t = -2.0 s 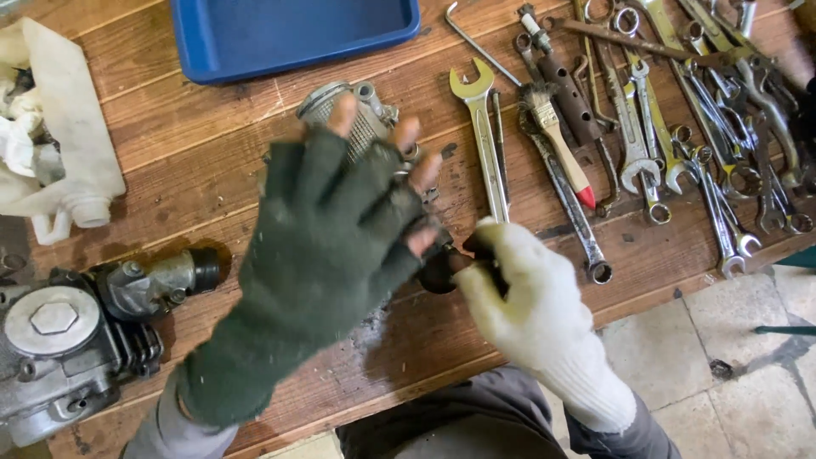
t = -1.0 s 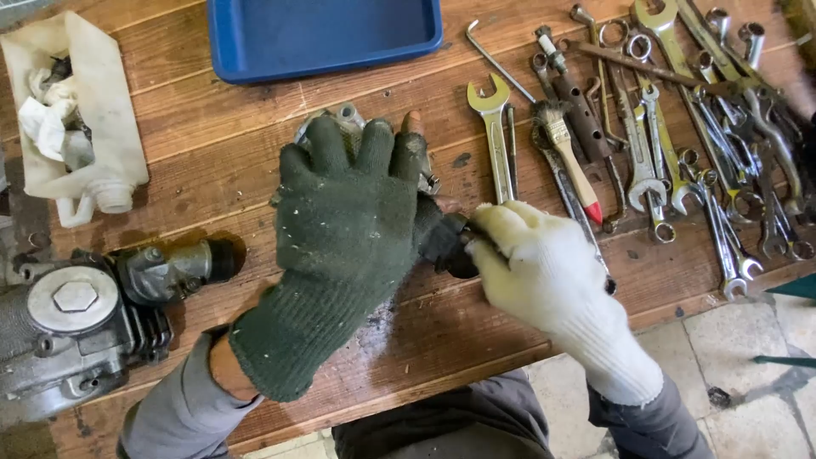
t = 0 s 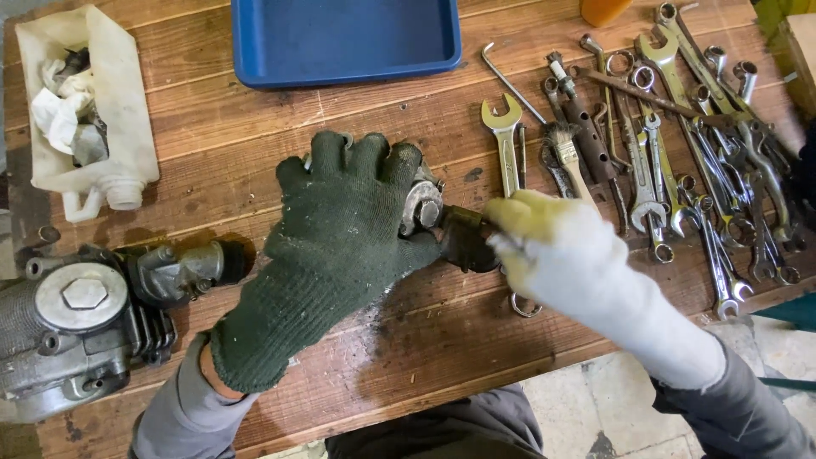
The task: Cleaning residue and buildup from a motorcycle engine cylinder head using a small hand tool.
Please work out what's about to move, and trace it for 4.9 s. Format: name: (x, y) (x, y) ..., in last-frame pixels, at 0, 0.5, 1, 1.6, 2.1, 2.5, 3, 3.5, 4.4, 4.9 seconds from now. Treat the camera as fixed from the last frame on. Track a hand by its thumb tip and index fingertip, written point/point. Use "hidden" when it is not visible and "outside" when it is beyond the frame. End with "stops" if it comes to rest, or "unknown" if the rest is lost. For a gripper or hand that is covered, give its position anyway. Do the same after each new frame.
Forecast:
small thin metal hand tool: (502, 238) (500, 221) (498, 225) stops
right hand: (499, 235)/(489, 213) (496, 227)/(485, 232) (510, 220)/(518, 247) (505, 231)/(494, 225) (493, 228)/(495, 258) (527, 224)/(514, 234) (489, 225)/(493, 210) (492, 241)/(495, 226) (490, 233)/(480, 229) (492, 229)/(488, 227)

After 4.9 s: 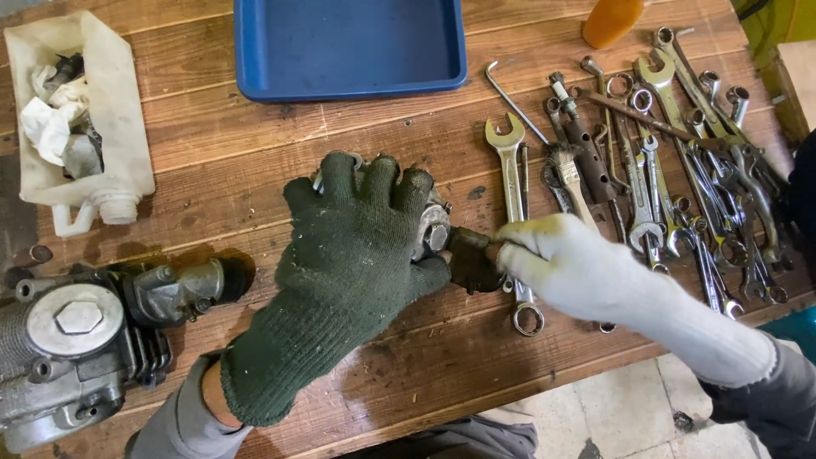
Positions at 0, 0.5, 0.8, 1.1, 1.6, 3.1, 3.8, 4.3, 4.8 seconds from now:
right hand: (500, 251)/(493, 247) (498, 260)/(502, 232) (501, 257)/(487, 247) (503, 241)/(520, 257) (498, 230)/(538, 222) (502, 257)/(503, 240) (501, 258)/(503, 248) (519, 220)/(533, 271) (514, 252)/(502, 264)

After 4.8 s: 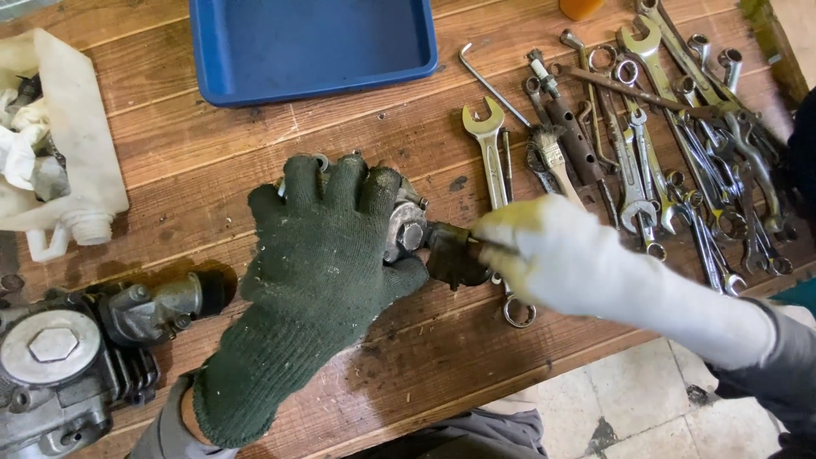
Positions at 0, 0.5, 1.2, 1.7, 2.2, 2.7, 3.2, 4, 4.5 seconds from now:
left hand: (427, 273)/(375, 190) (427, 276)/(371, 193) (429, 275)/(375, 192) (426, 272)/(373, 193) (430, 267)/(381, 190) (428, 268)/(379, 186) (426, 266)/(379, 191) (417, 278)/(386, 178) (424, 275)/(386, 171)
right hand: (495, 245)/(485, 257) (475, 243)/(469, 252) (481, 247)/(472, 263) (478, 242)/(475, 265) (491, 226)/(495, 231) (491, 242)/(485, 227) (482, 254)/(474, 261) (488, 252)/(484, 260) (482, 251)/(477, 230)

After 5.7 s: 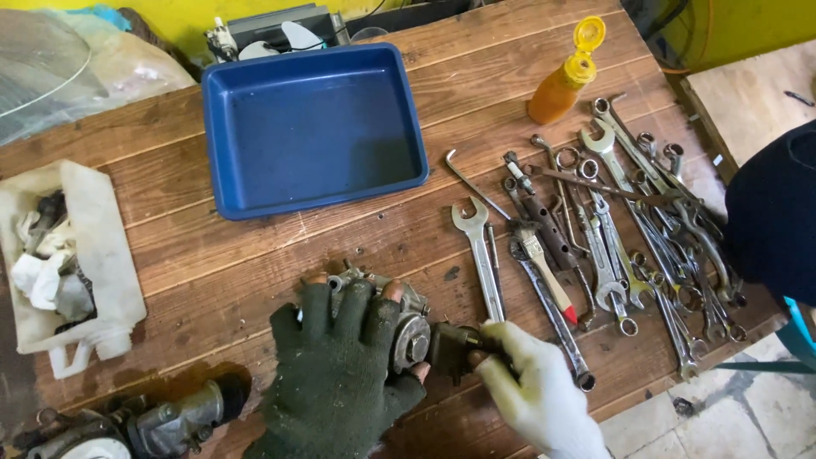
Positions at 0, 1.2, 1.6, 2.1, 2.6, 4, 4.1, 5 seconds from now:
blue plastic tray: (314, 131) (314, 131) (314, 131) (314, 131) (314, 131) (319, 129) (313, 136) (296, 155)
left hand: (422, 382)/(393, 290) (425, 378)/(386, 299) (424, 377)/(393, 290) (425, 373)/(390, 297) (426, 378)/(389, 298) (310, 211)/(299, 215) (309, 214)/(300, 228) (444, 404)/(412, 324)

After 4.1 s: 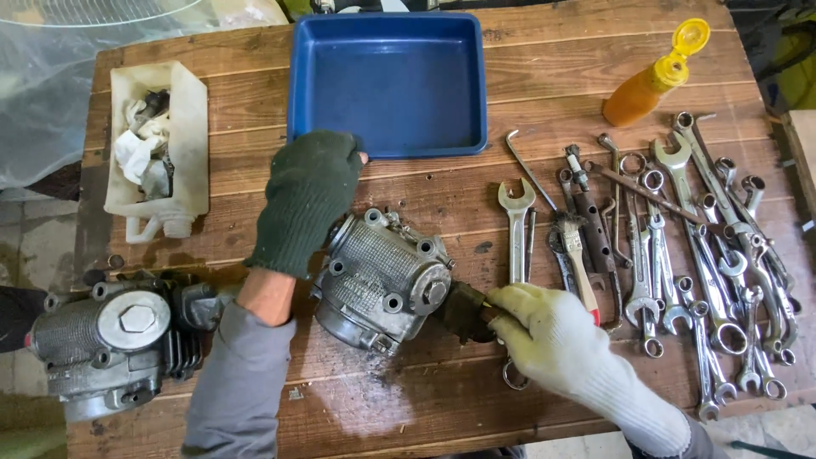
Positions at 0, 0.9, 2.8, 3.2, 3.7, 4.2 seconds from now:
blue plastic tray: (388, 85) (369, 96) stops
metal engine cylinder head: (383, 282) (383, 285) (359, 280) stops
small thin metal hand tool: (492, 307) (495, 305) (461, 284) stops
left hand: (367, 151)/(355, 164) (446, 344)/(436, 264) (412, 293)/(406, 270) (401, 290)/(398, 274) (401, 289)/(403, 276) (397, 291)/(400, 281)
right hand: (495, 318)/(487, 295) (496, 316)/(489, 306) (456, 294)/(449, 282) (456, 289)/(446, 282) (456, 286)/(448, 297) (457, 286)/(450, 284)

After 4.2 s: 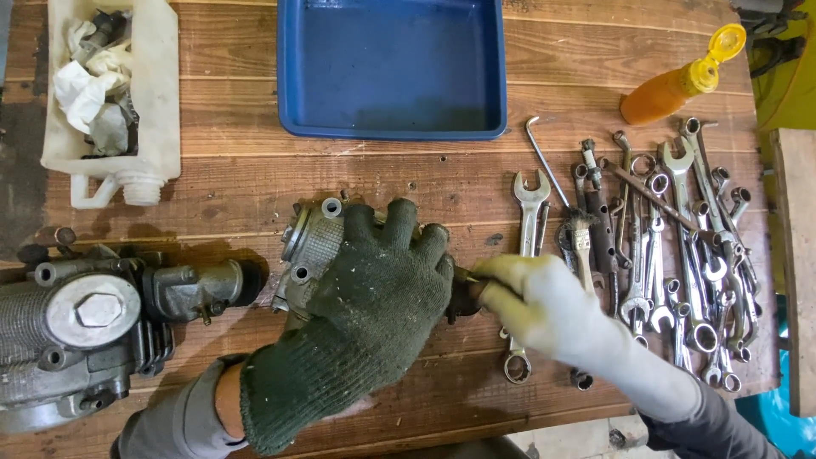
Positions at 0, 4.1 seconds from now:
left hand: (414, 287)/(415, 275) (387, 281)/(414, 290)

